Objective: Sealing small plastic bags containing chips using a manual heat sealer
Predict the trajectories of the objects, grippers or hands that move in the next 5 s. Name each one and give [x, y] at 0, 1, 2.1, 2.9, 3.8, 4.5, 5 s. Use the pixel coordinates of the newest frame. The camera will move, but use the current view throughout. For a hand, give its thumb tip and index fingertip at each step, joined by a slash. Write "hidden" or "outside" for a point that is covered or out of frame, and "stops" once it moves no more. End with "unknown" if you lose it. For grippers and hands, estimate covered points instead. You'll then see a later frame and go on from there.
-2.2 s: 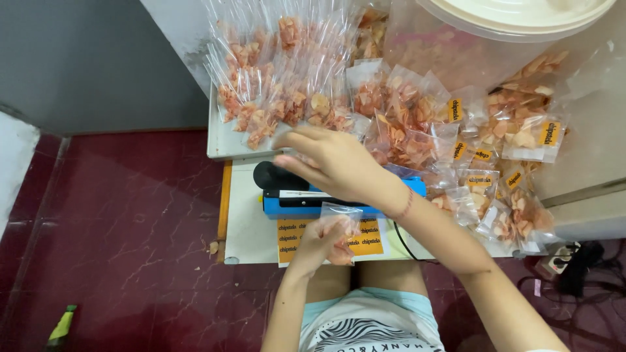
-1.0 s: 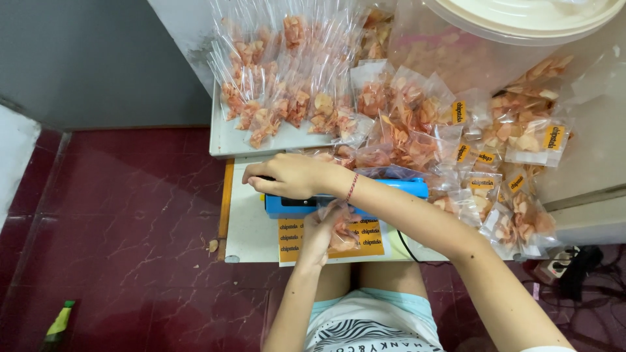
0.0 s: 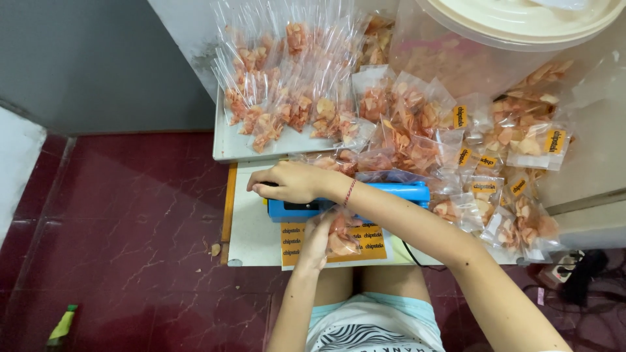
left hand: [345, 203]/[348, 226] [344, 204]/[348, 218] [345, 201]/[349, 219] [340, 207]/[350, 208] [339, 207]/[349, 214] [341, 203]/[351, 210] [340, 207]/[352, 216]
right hand: [253, 189]/[249, 190] [254, 188]/[253, 193] [254, 187]/[250, 189] [249, 186]/[262, 188] stops

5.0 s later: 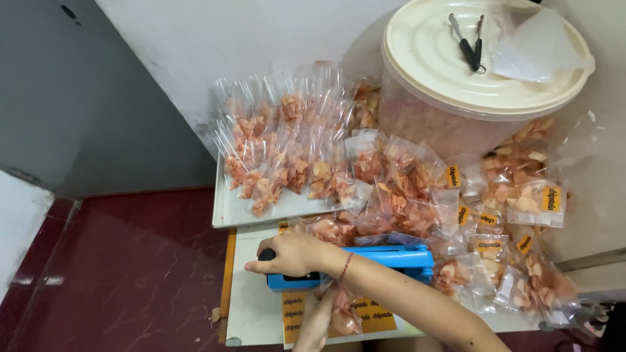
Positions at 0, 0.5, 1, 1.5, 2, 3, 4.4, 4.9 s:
right hand: [246, 267]/[263, 264] [246, 265]/[263, 264] [247, 264]/[263, 263] [247, 264]/[263, 261] [247, 265]/[262, 262] [247, 268]/[262, 263] [242, 264]/[249, 257] [242, 266]/[249, 258]

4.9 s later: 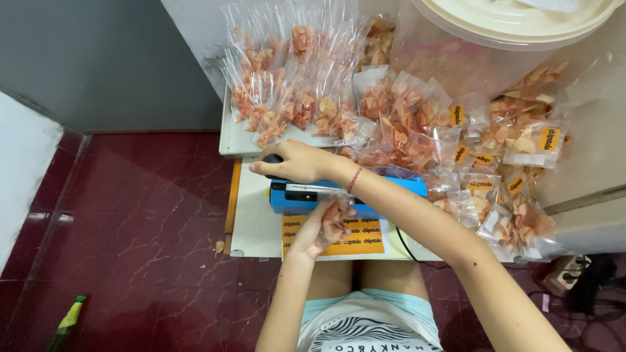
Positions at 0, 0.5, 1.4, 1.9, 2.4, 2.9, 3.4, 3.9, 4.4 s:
small clear bag of chips: [335, 220] [331, 221] [328, 223] [328, 223] [326, 229] [327, 197] [354, 169] [363, 162] [371, 168]
left hand: [334, 194]/[344, 207] [329, 195]/[345, 207] [325, 201]/[333, 215] [325, 200]/[334, 217] [329, 218]/[326, 239] [337, 196]/[329, 210] [369, 172]/[361, 164] [372, 180]/[371, 137] [366, 183]/[371, 159]
right hand: [248, 166]/[254, 169] [247, 166]/[254, 169] [248, 167]/[255, 172] [248, 168]/[254, 173] [251, 159]/[251, 165] [323, 128]/[309, 130] [367, 158]/[363, 154] [382, 153]/[374, 161] [375, 156]/[375, 157]

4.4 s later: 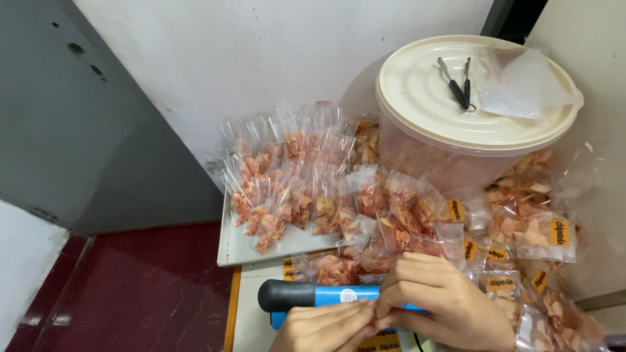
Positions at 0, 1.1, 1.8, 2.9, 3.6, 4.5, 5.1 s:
small clear bag of chips: [377, 323] [375, 303] [361, 294] [354, 269] [363, 269] [352, 290] [354, 289]
left hand: [374, 332]/[376, 307] [368, 321]/[368, 311] [342, 297]/[345, 299] [342, 277]/[341, 239] [351, 284]/[365, 254] [333, 286]/[336, 250] [337, 272]/[343, 243]
right hand: [379, 319]/[379, 314] [382, 320]/[390, 304] [389, 298]/[390, 289] [394, 269]/[376, 266] [387, 245]/[387, 241] [432, 241]/[428, 237] outside

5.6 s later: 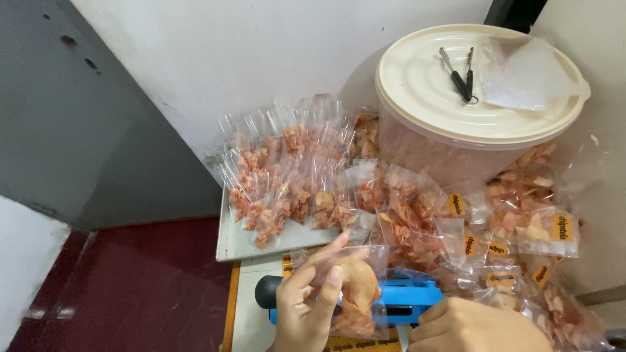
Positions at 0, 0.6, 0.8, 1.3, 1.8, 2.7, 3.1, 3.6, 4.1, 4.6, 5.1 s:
small clear bag of chips: [356, 292] [365, 300] [374, 307] [380, 310] [372, 300] [371, 301] [372, 305] [374, 308] [378, 308] [380, 299] [381, 294]
left hand: [338, 267]/[348, 238] [357, 283]/[352, 258] [367, 288]/[362, 264] [374, 290]/[372, 273] [361, 278]/[361, 263] [362, 276]/[362, 273] [366, 287]/[368, 281] [375, 293]/[377, 289] [368, 292]/[379, 288] [365, 284]/[379, 272] [377, 292]/[382, 270]
right hand: outside [415, 295]/[397, 273] [397, 274]/[380, 257] [385, 269]/[377, 265] [384, 272]/[371, 257] [381, 290]/[373, 275] [384, 294]/[379, 279] [382, 295]/[390, 292] [389, 296]/[388, 292] [398, 283]/[385, 278] [392, 288]/[393, 281]

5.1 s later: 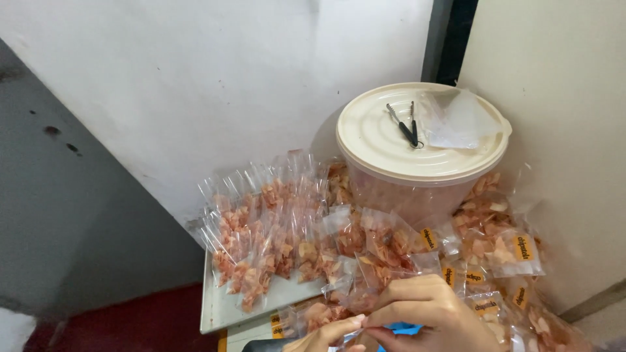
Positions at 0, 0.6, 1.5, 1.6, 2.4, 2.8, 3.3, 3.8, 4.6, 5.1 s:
small clear bag of chips: [360, 340] [362, 341] [361, 340] [360, 339] [357, 338] [367, 324] [369, 338] [369, 341] [355, 340] [352, 338]
left hand: [359, 339]/[361, 315] [353, 346]/[358, 335] outside/[355, 339] [352, 345]/[353, 335] [348, 334]/[354, 318] unknown
right hand: [365, 332]/[366, 325] [368, 333]/[366, 326] [365, 334]/[372, 327] [365, 333]/[369, 325] [360, 325]/[361, 325] [369, 336]/[368, 320] [361, 328]/[380, 328] [376, 350]/[365, 331] [355, 326]/[353, 321] [359, 325]/[355, 317]

